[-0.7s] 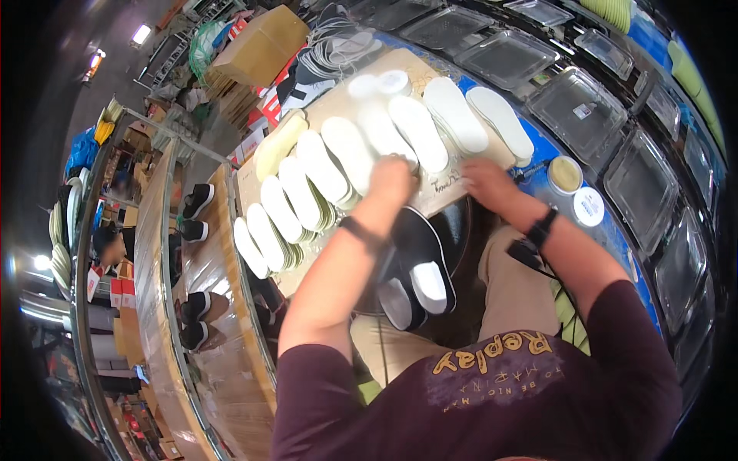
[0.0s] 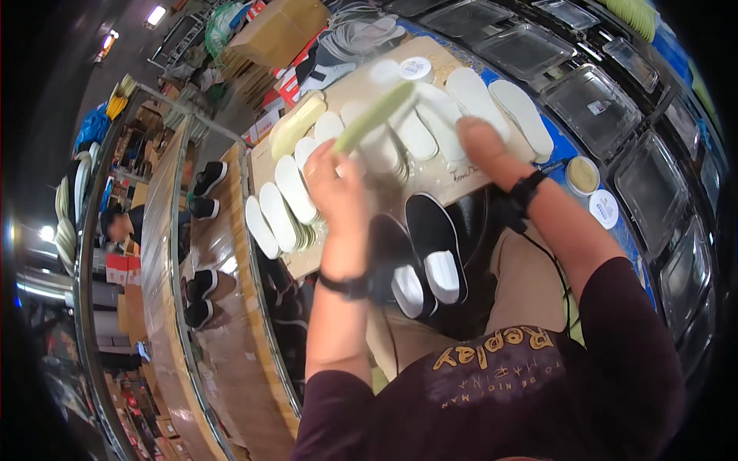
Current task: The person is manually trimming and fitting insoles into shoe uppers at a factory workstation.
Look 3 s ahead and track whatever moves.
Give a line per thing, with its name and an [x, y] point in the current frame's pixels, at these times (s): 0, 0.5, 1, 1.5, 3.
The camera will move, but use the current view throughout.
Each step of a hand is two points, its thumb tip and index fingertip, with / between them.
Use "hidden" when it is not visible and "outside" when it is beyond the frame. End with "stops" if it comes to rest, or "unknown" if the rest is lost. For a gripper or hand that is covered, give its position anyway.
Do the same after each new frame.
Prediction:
white insole with green underside: [374, 116] [368, 329] [411, 287] hidden hidden
white insole with green underside: [442, 118] [489, 277] [445, 280] [446, 253] hidden
black slip-on shoe: [399, 265] [399, 265] [399, 265] [404, 261] [199, 259]
black slip-on shoe: [436, 247] [436, 247] [436, 247] [443, 244] [192, 237]
left hand: [348, 155]/[346, 147] [332, 342]/[333, 341] [418, 317]/[416, 316] [440, 264]/[429, 276] [384, 280]/[389, 271]
right hand: [470, 136]/[468, 135] [535, 249]/[529, 244] [458, 318]/[459, 312] [451, 284]/[456, 277] [542, 281]/[540, 267]

